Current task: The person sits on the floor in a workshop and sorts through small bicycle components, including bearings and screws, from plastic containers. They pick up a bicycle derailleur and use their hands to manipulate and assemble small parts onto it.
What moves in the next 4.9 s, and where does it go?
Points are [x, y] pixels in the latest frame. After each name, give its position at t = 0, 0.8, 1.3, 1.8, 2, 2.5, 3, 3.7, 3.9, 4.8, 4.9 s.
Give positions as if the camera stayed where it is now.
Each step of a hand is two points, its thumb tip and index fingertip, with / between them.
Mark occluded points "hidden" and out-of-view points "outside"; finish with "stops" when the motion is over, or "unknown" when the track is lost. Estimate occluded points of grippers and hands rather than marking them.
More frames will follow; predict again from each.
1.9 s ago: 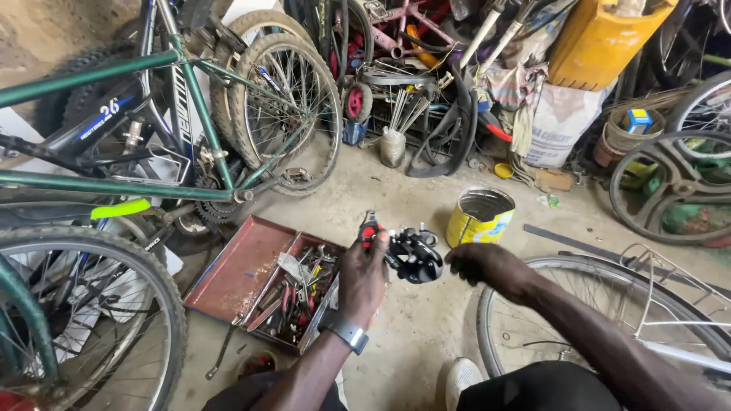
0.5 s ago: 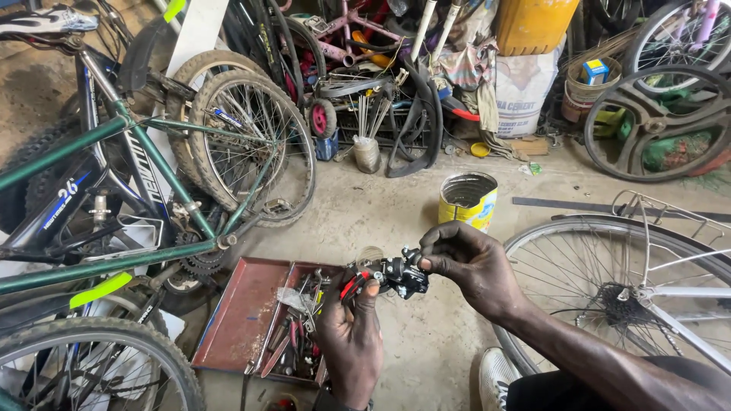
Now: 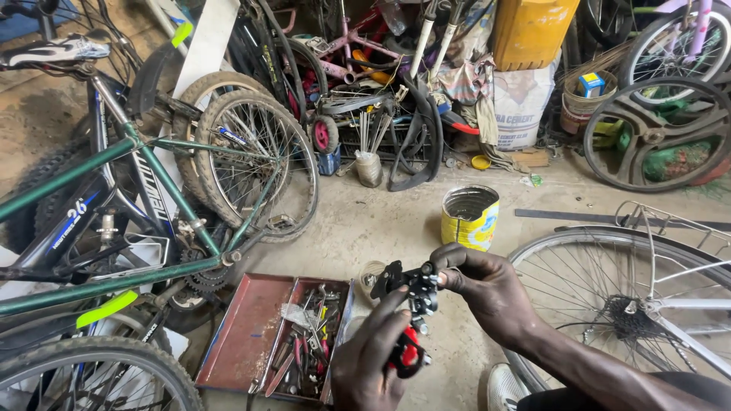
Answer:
black and red rear derailleur: [409, 308] [412, 315] [428, 319] [415, 322] [416, 388] outside outside stops
clear plastic jar with yellow rim: outside outside outside outside outside outside [291, 405] [266, 405] [337, 368] [424, 321] [420, 320]
left hand: [408, 336]/[399, 309] [411, 345]/[407, 324] [422, 353]/[422, 341] [415, 337]/[410, 330] [415, 394]/[411, 385] outside [290, 405]/[303, 384] [253, 390]/[251, 387] [310, 354]/[312, 350] [373, 270]/[378, 277] [369, 271]/[372, 279]
right hand: [437, 279]/[436, 278] [448, 290]/[450, 295] [464, 302]/[467, 305] [426, 324]/[421, 313] [426, 374]/[425, 363] outside [409, 386]/[410, 386] [400, 354]/[399, 356] [384, 337]/[375, 365] [416, 317]/[442, 302] [413, 320]/[438, 299]

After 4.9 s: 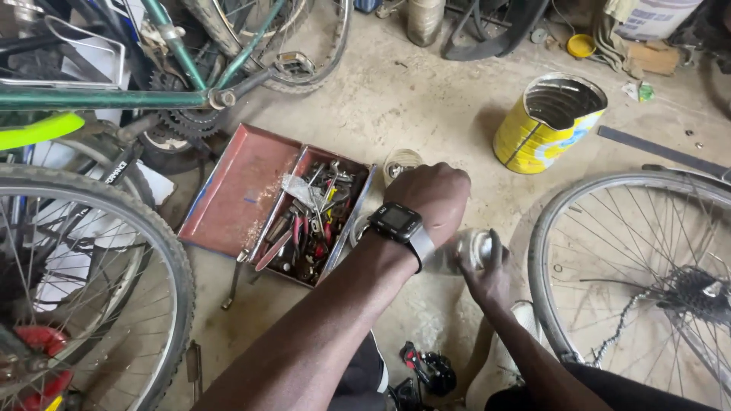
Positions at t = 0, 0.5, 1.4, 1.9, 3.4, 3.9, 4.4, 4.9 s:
clear plastic jar with yellow rim: [461, 252] [456, 256] [445, 253] [460, 244] [459, 224] [477, 208] [471, 201] [442, 177]
left hand: [444, 193]/[443, 204] [435, 191]/[433, 207] [424, 188]/[425, 203] [429, 192]/[430, 209] [420, 183]/[418, 193] [422, 187]/[420, 199] [417, 196]/[417, 201] [396, 236]/[389, 233]
right hand: [456, 253]/[493, 233] [443, 249]/[467, 222] [433, 240]/[455, 214] [447, 234]/[470, 215] [447, 225]/[472, 204] [491, 205]/[511, 197] [511, 200]/[498, 209] [470, 165]/[466, 184]

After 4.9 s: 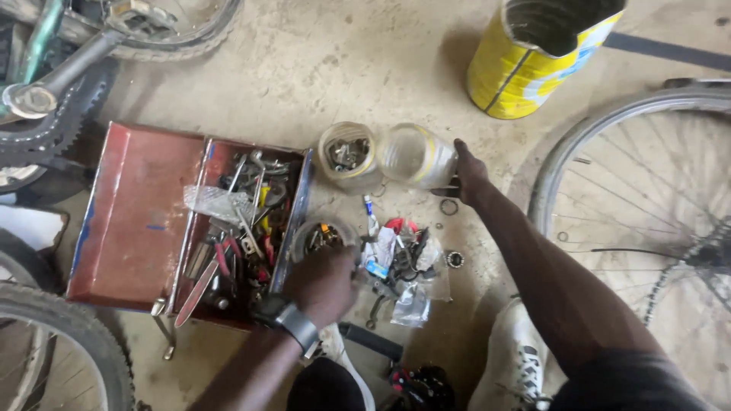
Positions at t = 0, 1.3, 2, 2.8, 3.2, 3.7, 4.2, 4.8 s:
clear plastic jar with yellow rim: [419, 158] [419, 142] [410, 143] stops
small square metal bracket: hidden hidden hidden [449, 244] [426, 213] [440, 145] [414, 144] [414, 144]
left hand: [353, 276]/[345, 270] [401, 297]/[399, 287] [389, 283]/[388, 250] [379, 284]/[371, 246] [374, 286]/[371, 248] stops
right hand: [454, 138]/[453, 159] [442, 128]/[446, 136] [408, 261]/[406, 219] [434, 249]/[439, 244] [439, 210]/[432, 201] [423, 145]/[425, 129] [447, 247]/[436, 240] [440, 253]/[421, 230]

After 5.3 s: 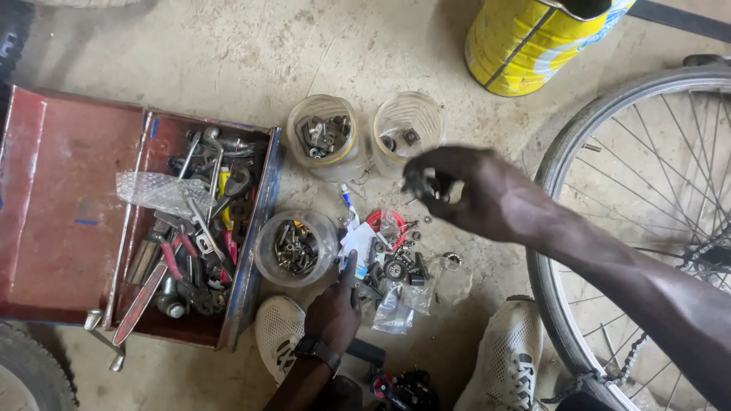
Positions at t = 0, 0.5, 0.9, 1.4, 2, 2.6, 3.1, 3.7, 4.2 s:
metal bearing ring: [425, 183] [413, 148] [413, 148] [413, 148] [413, 148] [413, 148] [413, 148] hidden hidden
left hand: [352, 295]/[349, 250] [357, 298]/[353, 252] [383, 302]/[386, 284] [381, 260]/[390, 255] [358, 276]/[365, 276] [359, 278]/[364, 286] [363, 283]/[370, 287] [395, 240]/[402, 229] [379, 170]/[382, 139]
right hand: [424, 202]/[407, 180] [440, 199]/[431, 193] [457, 254]/[431, 235] [401, 268]/[392, 236] [421, 262]/[406, 245] [387, 234]/[382, 226] [379, 251]/[373, 236] [418, 153]/[424, 131] [418, 132]/[419, 117]

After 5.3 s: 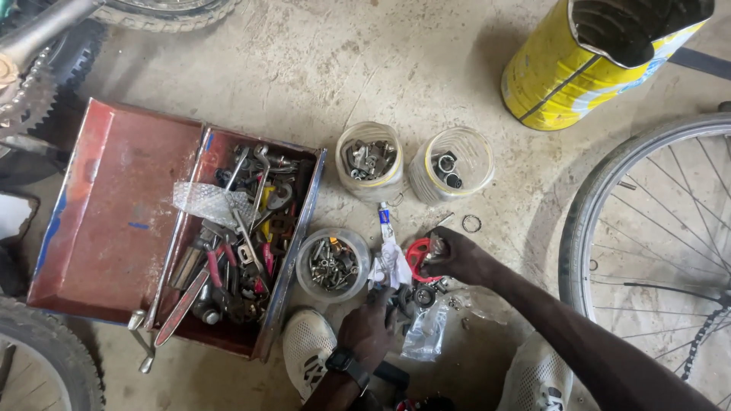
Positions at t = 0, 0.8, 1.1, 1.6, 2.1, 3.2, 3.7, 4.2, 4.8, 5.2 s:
red plastic disc: [424, 259] [466, 136] [445, 165] [445, 165] [445, 165] hidden hidden hidden hidden hidden
crumpled white paper: [391, 265] [391, 265] [391, 265] [411, 249] [463, 175] [449, 158] stops
left hand: [390, 318]/[393, 291] [387, 313]/[387, 288] [383, 307]/[381, 287] [381, 308]/[374, 293] [375, 309]/[371, 302] [392, 334]/[379, 318] [391, 345]/[386, 332] [384, 345]/[382, 322] [393, 321]/[391, 280] [392, 317]/[390, 296]
right hand: [426, 271]/[425, 242] [456, 159]/[477, 125] [452, 193]/[457, 167] [426, 247]/[423, 230] [486, 187]/[485, 170] [433, 251]/[419, 245] [422, 270]/[418, 261] [364, 290]/[371, 267] [397, 302]/[392, 297] [405, 301]/[393, 295]

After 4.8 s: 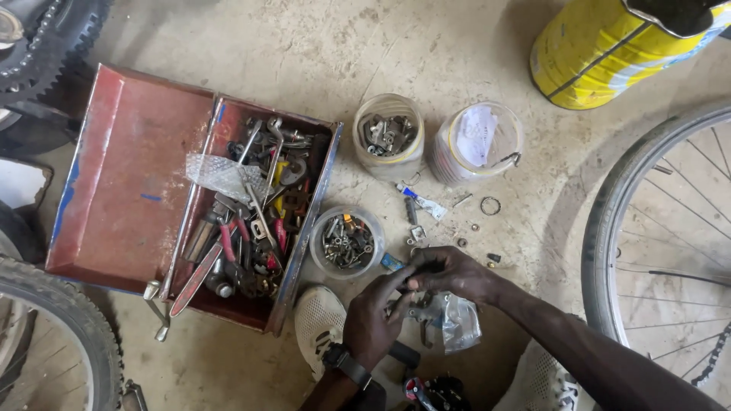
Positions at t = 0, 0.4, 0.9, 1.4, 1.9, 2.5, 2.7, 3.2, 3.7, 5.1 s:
short black bolt: [407, 282] [411, 284] [409, 273] [456, 283] outside outside outside outside hidden hidden
small black bushing: hidden hidden hidden hidden hidden hidden hidden [550, 279] outside hidden
left hand: [409, 302]/[409, 260] [409, 298]/[407, 276] [408, 288]/[410, 267] [459, 292]/[462, 277] outside outside outside outside unknown
right hand: [414, 283]/[408, 278] [421, 282]/[409, 276] [418, 282]/[411, 277] [468, 286]/[474, 295] outside outside [536, 311]/[533, 299] [535, 275]/[532, 264] outside unknown

